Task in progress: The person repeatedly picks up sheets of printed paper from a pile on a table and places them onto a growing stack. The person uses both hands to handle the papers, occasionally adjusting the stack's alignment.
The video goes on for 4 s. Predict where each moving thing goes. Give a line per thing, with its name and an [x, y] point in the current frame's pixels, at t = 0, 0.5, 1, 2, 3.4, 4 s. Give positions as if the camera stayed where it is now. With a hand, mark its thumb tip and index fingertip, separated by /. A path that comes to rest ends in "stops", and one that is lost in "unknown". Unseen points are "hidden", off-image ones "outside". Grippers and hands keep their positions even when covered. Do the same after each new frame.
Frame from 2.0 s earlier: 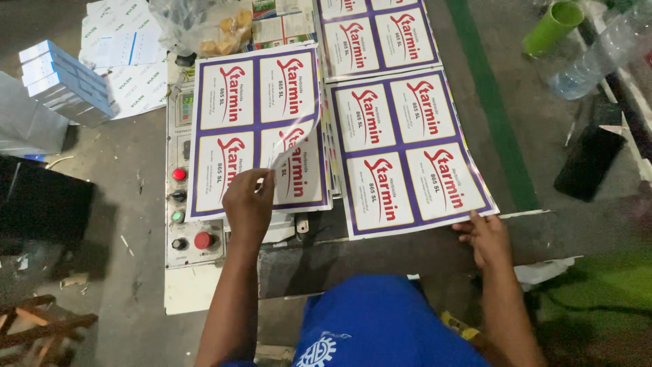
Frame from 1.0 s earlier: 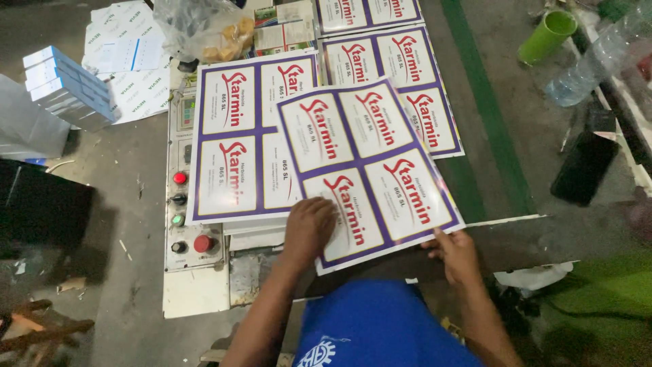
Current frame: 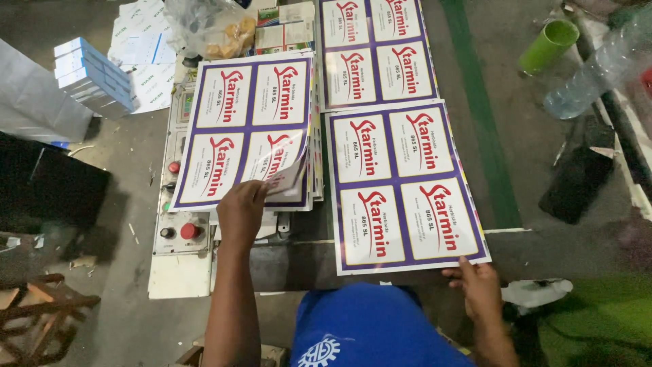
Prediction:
purple Starmin label sheet: [396, 181] [378, 156] outside stops
purple Starmin label sheet: [248, 129] [238, 131] [188, 153] [353, 166] outside outside
purple Starmin label sheet: hidden hidden [172, 131] [172, 131] [217, 124] [289, 155]
left hand: [268, 186]/[263, 187] [259, 187]/[256, 184] [293, 221]/[290, 215] [264, 210]/[262, 195] [288, 206]/[286, 200] [298, 215]/[298, 203]
right hand: [463, 257]/[458, 252] [450, 223]/[448, 220] [366, 231]/[363, 222] [459, 241]/[456, 236] [399, 225]/[400, 214] [399, 229]/[396, 226]

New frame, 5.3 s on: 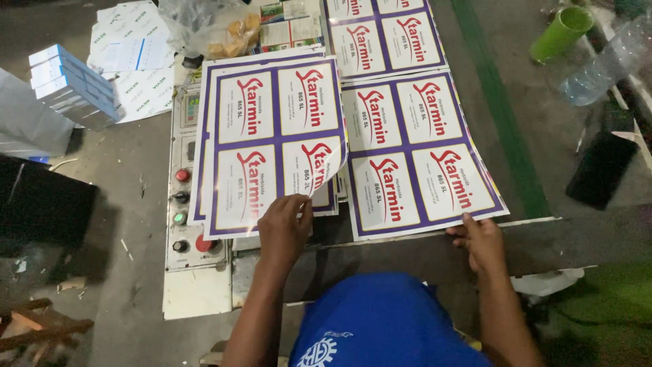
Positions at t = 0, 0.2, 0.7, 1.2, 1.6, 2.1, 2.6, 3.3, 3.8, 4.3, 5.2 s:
purple Starmin label sheet: [407, 148] [398, 125] [398, 125] [398, 125] [398, 125] [398, 125] [398, 125] [398, 125] hidden hidden hidden
purple Starmin label sheet: [277, 141] [280, 143] [325, 168] [397, 167] [431, 173] [423, 169] [398, 81] stops
purple Starmin label sheet: hidden hidden [261, 134] [261, 134] [268, 126] [277, 134] [286, 144] [345, 169] [415, 172] [425, 175] outside
purple Starmin label sheet: hidden hidden hidden hidden hidden hidden hidden [262, 134] [262, 134] [268, 123] [284, 154]
left hand: [307, 204]/[305, 200] [315, 212]/[313, 210] [397, 253]/[395, 237] [318, 225]/[312, 203] [292, 194]/[293, 190] [310, 204]/[309, 201] [322, 214]/[321, 209] [344, 223]/[340, 212] [313, 221]/[311, 210] [303, 195]/[301, 191] [355, 229]/[354, 223]
right hand: [466, 214]/[461, 213] [474, 222]/[472, 216] [405, 234]/[398, 232] [480, 238]/[475, 235] [508, 251]/[504, 245] [490, 247]/[486, 243] [475, 227]/[473, 220] [439, 229]/[434, 224] [499, 244]/[494, 239] [506, 254]/[501, 247] [427, 233]/[423, 223]

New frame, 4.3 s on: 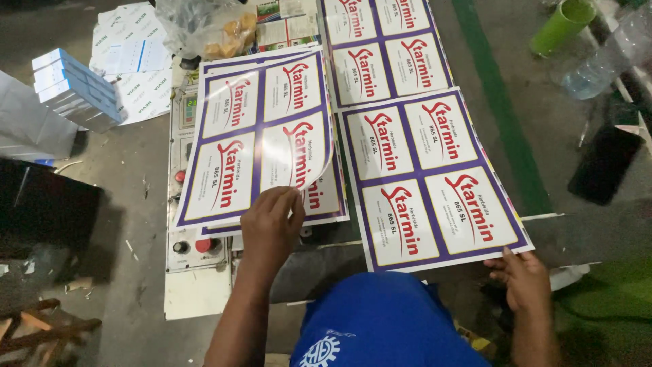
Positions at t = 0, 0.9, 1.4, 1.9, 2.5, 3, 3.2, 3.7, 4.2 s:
purple Starmin label sheet: [419, 174] outside stops
purple Starmin label sheet: [259, 126] [275, 158] [331, 162] [397, 169] [413, 168] [402, 142] [399, 130] outside outside
purple Starmin label sheet: hidden hidden [263, 136] [263, 136] [263, 136] [263, 136] [262, 137] [260, 142] [306, 152]
left hand: [298, 197]/[295, 193] [351, 229]/[351, 224] [281, 207]/[271, 201] [184, 236]/[167, 243] [166, 244]/[145, 252] [313, 223]/[308, 209] [301, 220]/[301, 215] [273, 186]/[267, 188] [375, 234]/[374, 220]
right hand: [505, 249]/[501, 243] [426, 230]/[421, 220] [437, 218]/[435, 212] [499, 232]/[496, 227] [506, 246]/[503, 240] [472, 209]/[468, 205] [469, 202]/[467, 194] [439, 214]/[435, 204] [387, 214]/[380, 214]

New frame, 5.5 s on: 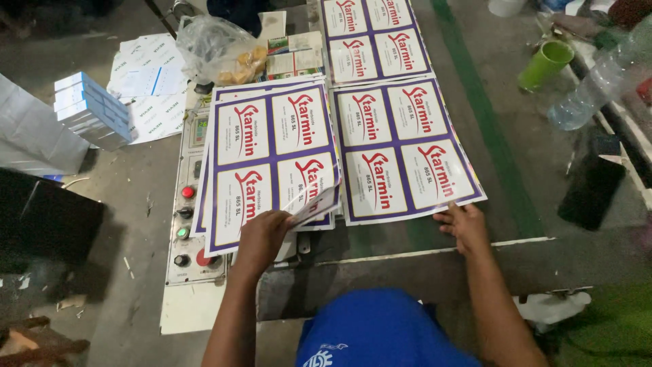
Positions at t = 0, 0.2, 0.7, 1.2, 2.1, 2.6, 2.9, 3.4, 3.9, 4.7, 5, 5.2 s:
purple Starmin label sheet: [396, 144] [355, 3] [355, 3] [355, 3] [355, 3] [355, 3] [355, 3] [355, 3] hidden hidden hidden hidden
purple Starmin label sheet: [273, 159] [270, 160] [264, 145] [274, 136] [406, 159] [387, 118] [375, 79] stops
purple Starmin label sheet: hidden hidden [301, 180] [301, 180] [301, 180] [269, 163] [260, 148] [332, 163] [410, 167] [371, 106] stops
purple Starmin label sheet: hidden hidden hidden hidden hidden hidden [265, 159] [265, 159] [252, 154] [252, 161] [279, 164] [306, 166]
left hand: [294, 221]/[288, 222] [284, 218]/[283, 216] [250, 191]/[249, 193] [322, 211]/[323, 202] [305, 241]/[299, 228] [285, 236]/[284, 231] [271, 211]/[270, 206] [357, 236]/[350, 219] [294, 237]/[279, 219] [283, 229]/[281, 219] [345, 247]/[345, 231] [365, 256]/[361, 239]
right hand: [451, 202]/[447, 201] [448, 207]/[447, 200] [416, 219]/[411, 210] [377, 223]/[368, 205] [465, 231]/[462, 228] [431, 175]/[428, 173] [424, 197]/[418, 192] [410, 221]/[404, 220] [486, 238]/[481, 234] [437, 204]/[435, 199] [379, 244]/[372, 234] [395, 234]/[390, 232]

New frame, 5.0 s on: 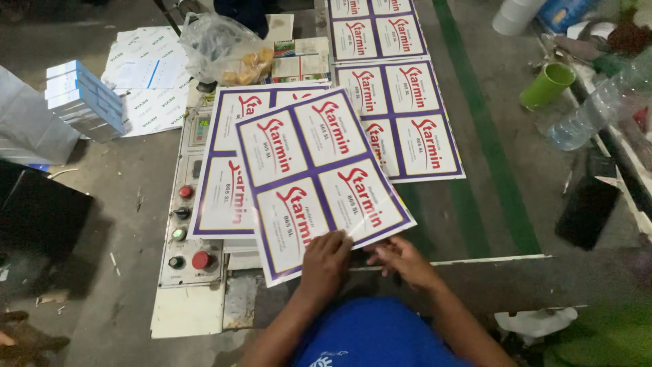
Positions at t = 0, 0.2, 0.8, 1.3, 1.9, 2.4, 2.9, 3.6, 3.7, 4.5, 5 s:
purple Starmin label sheet: [313, 172] [335, 175] [418, 190] [410, 172] [403, 60] [403, 60] [403, 60] [403, 60] [403, 60] hidden hidden
purple Starmin label sheet: [250, 155] [250, 155] [250, 155] [279, 153] [298, 154] [343, 181] [415, 193] [407, 163] [407, 155] [400, 94] [400, 94]
purple Starmin label sheet: hidden hidden hidden hidden hidden [269, 151] [269, 151] [278, 151] [279, 151] [339, 179] [410, 191]
left hand: [347, 254]/[347, 238] [366, 264]/[362, 247] [297, 238]/[293, 227] [284, 213]/[278, 215] [333, 239]/[334, 230] [353, 249]/[349, 236] [305, 236]/[300, 224] [295, 217]/[293, 213] [292, 218]/[290, 214] [352, 251]/[348, 238] [307, 236]/[299, 215]
right hand: [380, 253]/[373, 242] [395, 244]/[390, 241] [473, 266]/[471, 260] [453, 237]/[453, 232] [417, 244]/[411, 235] [416, 249]/[411, 244] [488, 269]/[486, 263] [464, 228]/[461, 227] [463, 224]/[457, 223] [409, 248]/[404, 244] [481, 268]/[478, 262]

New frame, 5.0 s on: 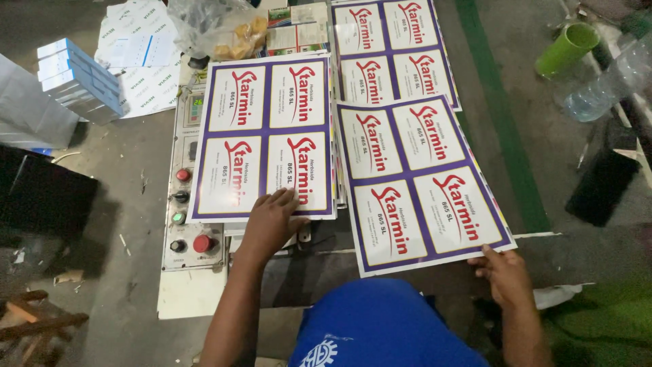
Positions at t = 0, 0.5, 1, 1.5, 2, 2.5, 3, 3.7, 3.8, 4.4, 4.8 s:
purple Starmin label sheet: [409, 174] [416, 164] [390, 116] [390, 116] [390, 116] [390, 116] [390, 116] hidden hidden hidden hidden
purple Starmin label sheet: [266, 133] [267, 131] [261, 125] [319, 160] [401, 171] [418, 177] [407, 140] [395, 90] stops
purple Starmin label sheet: hidden hidden hidden [258, 134] [258, 134] [269, 130] [273, 144] [333, 170] [345, 168] [424, 179] [415, 166]
left hand: [305, 221]/[297, 199] [288, 196]/[285, 195] [299, 205]/[297, 203] [376, 247]/[373, 235] [309, 224]/[301, 197] [288, 198]/[286, 196] [300, 210]/[298, 208] [358, 232]/[354, 225] [333, 221]/[332, 209] [298, 205]/[296, 202] [306, 203]/[302, 201]
right hand: [485, 248]/[482, 241] [475, 238]/[473, 233] [460, 220]/[458, 214] [394, 233]/[388, 232] [484, 242]/[480, 236] [497, 254]/[494, 246] [478, 216]/[473, 214] [417, 235]/[410, 233] [436, 234]/[430, 230] [509, 253]/[506, 247] [490, 240]/[487, 233]

